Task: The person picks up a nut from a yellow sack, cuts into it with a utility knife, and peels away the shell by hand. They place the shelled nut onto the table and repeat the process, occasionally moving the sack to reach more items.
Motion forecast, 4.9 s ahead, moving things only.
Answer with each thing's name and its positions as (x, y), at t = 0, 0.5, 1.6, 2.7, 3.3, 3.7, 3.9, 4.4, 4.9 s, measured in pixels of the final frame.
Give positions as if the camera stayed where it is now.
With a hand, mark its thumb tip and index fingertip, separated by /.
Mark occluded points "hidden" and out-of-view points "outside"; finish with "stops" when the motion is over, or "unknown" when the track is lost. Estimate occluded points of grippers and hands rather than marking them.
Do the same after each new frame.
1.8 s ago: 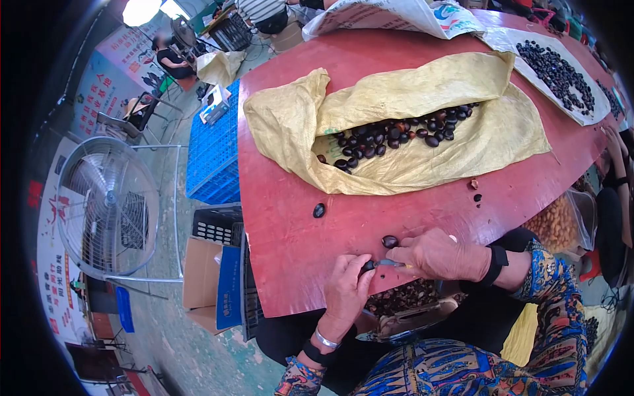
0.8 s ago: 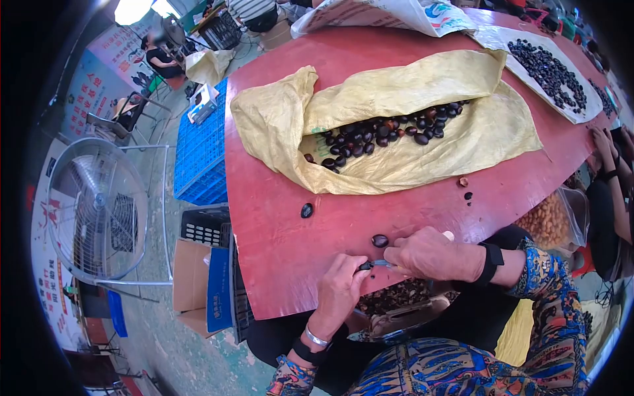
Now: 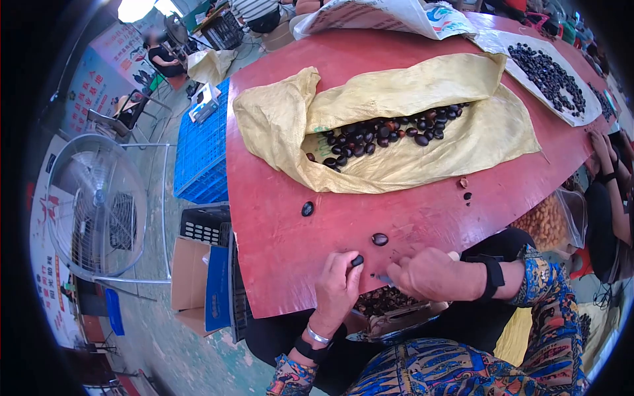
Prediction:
small utility knife with wooden handle: (390, 280) (397, 276) (376, 268) (387, 266) (383, 242) (388, 248) (384, 254) (382, 266) (375, 263)
black oval nut: (357, 260) (357, 270) (356, 266) (359, 267) (335, 233) (346, 212) stops
dark purple-brown nut: (379, 239) (379, 239) (379, 239) (379, 239) (368, 234) (352, 234) stops
dark reddish-brown nut: hidden hidden hidden hidden hidden hidden (330, 251) (354, 263) (356, 262)
left hand: (359, 265)/(355, 255) (358, 275)/(359, 264) (360, 272)/(356, 260) (362, 273)/(357, 264) (337, 238)/(335, 231) (323, 238)/(326, 231) (338, 259)/(333, 244) (354, 268)/(352, 256) (355, 270)/(352, 258)
right hand: (402, 282)/(406, 271) (397, 287)/(402, 285) (395, 268)/(389, 262) (386, 274)/(395, 264) (396, 246)/(392, 240) (402, 250)/(399, 242) (398, 255)/(395, 248) (393, 268)/(389, 257) (392, 269)/(385, 259)

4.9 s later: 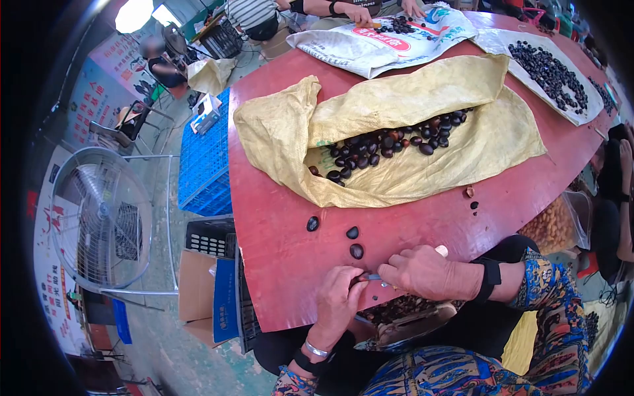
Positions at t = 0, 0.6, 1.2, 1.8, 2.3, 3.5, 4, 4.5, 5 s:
small utility knife with wooden handle: (382, 277) (380, 278) (390, 273) (387, 275) (404, 279) (399, 288) (406, 295) (404, 303) (401, 303)
left hand: (362, 284)/(359, 272) (364, 284)/(360, 273) (365, 281)/(361, 275) (367, 281)/(361, 275) (363, 284)/(358, 276) (335, 171)/(341, 159) (357, 197)/(335, 169) (356, 187)/(355, 171) (334, 168)/(345, 172)
right hand: (399, 282)/(392, 273) (402, 276)/(397, 270) (399, 278)/(401, 271) (390, 282)/(397, 273) (410, 282)/(415, 275) (414, 293)/(412, 285) (423, 304)/(417, 295) (418, 305)/(413, 297) (414, 304)/(408, 296)

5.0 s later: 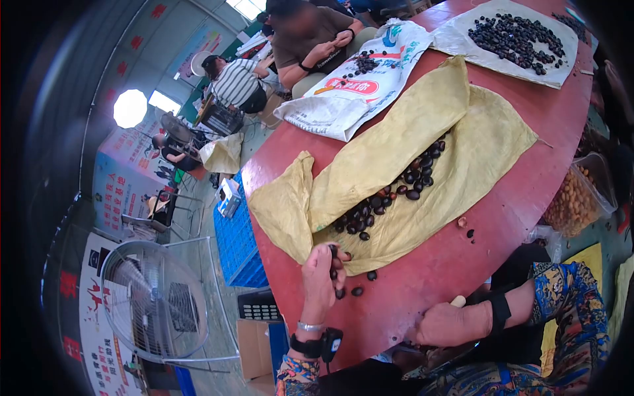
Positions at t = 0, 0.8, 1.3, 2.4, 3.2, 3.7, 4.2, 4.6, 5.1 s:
small utility knife with wooden handle: (414, 340) (402, 317) (393, 321) (397, 317) (402, 322) (396, 324) stops
black oval nut: hidden (380, 320) (379, 320) (381, 319) (351, 305) stops
left hand: (326, 248)/(337, 247) (380, 327)/(375, 318) (379, 326)/(375, 318) (381, 326)/(374, 319) (348, 312)/(339, 302) (375, 335)/(367, 326) (378, 335)/(372, 323) stops
right hand: (427, 338)/(420, 332) (406, 318)/(407, 310) (408, 322)/(399, 315) (395, 323)/(407, 313) (413, 324)/(413, 316) (398, 326)/(400, 317) (407, 328)/(400, 320) (402, 327)/(399, 320) (401, 327)/(400, 320)

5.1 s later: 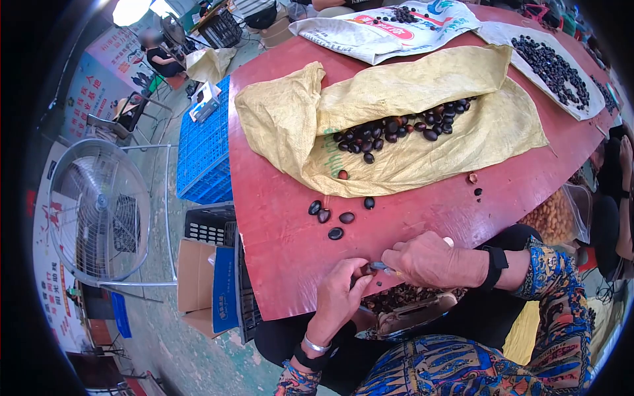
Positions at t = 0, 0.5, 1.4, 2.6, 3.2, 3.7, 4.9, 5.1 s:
small utility knife with wooden handle: (387, 268) (387, 271) (393, 272) (393, 286) (391, 272) (389, 270) (387, 275) (392, 278)
reddish-brown nut: (366, 269) (366, 270) (368, 275) (329, 212) (327, 202) stops
black oval nut: hidden hidden hidden hidden (343, 274) (362, 272) (369, 276) (368, 274)
left hand: (368, 278)/(365, 262) (369, 279)/(365, 265) (371, 280)/(365, 270) (336, 218)/(327, 207) (354, 278)/(347, 259) (364, 279)/(361, 263) (367, 280)/(364, 270) (367, 281)/(363, 271)
right hand: (397, 271)/(398, 261) (399, 274)/(398, 265) (399, 274)/(404, 266) (409, 289)/(411, 280) (403, 276)/(402, 267) (402, 274)/(398, 263) (402, 278)/(400, 269) (409, 279)/(407, 273)

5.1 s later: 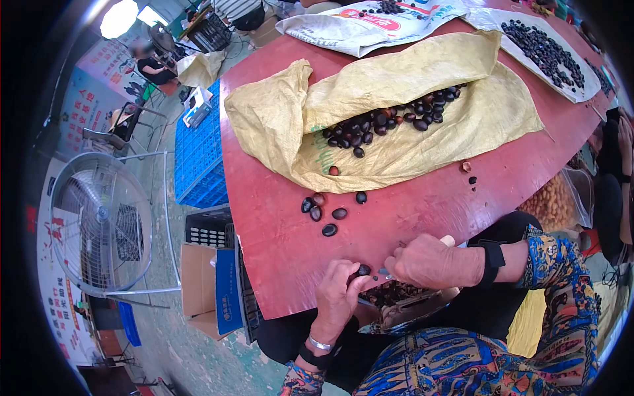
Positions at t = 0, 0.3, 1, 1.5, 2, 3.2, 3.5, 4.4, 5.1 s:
black oval nut: (364, 269) (363, 272) (364, 273) (367, 272) (325, 214) (333, 198) stops
left hand: (363, 276)/(358, 266) (366, 277)/(360, 270) (368, 281)/(364, 267) (367, 279)/(363, 270) (330, 223)/(324, 212) (350, 273)/(350, 259) (363, 273)/(358, 262) (361, 271)/(356, 268) (361, 273)/(357, 269)
right hand: (405, 272)/(403, 266) (388, 279)/(402, 265) (388, 276)/(398, 263) (392, 277)/(402, 267) (404, 283)/(406, 272) (393, 270)/(395, 259) (391, 271)/(392, 259) (397, 271)/(399, 261) (387, 275)/(396, 264)

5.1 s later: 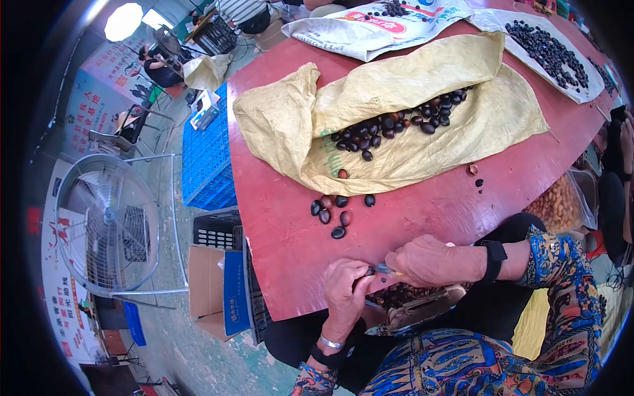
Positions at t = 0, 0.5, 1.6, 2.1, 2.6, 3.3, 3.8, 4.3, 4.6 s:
small utility knife with wooden handle: (393, 270) (405, 278) (404, 287) (399, 284) (396, 255) (382, 257) (390, 257) (390, 266) (395, 268)
dark brown nut: (369, 270) (338, 255) hidden hidden hidden hidden hidden hidden hidden
small red-brown nut: (343, 173) (343, 173) (344, 174) (350, 190) (359, 257) (366, 259) (370, 258) (369, 258) (342, 246)
left hand: (369, 275)/(365, 270) (340, 257)/(334, 253) (345, 176)/(342, 171) (356, 194)/(355, 181) (362, 262)/(359, 244) (368, 262)/(365, 252) (371, 265)/(366, 254) (368, 264)/(365, 256) (346, 252)/(344, 241)
right hand: (395, 277)/(404, 266) (414, 281)/(417, 275) (423, 292)/(414, 280) (420, 290)/(413, 280) (400, 259)/(402, 249) (400, 262)/(395, 253) (393, 261)/(399, 252) (402, 266)/(403, 258) (412, 270)/(408, 262)

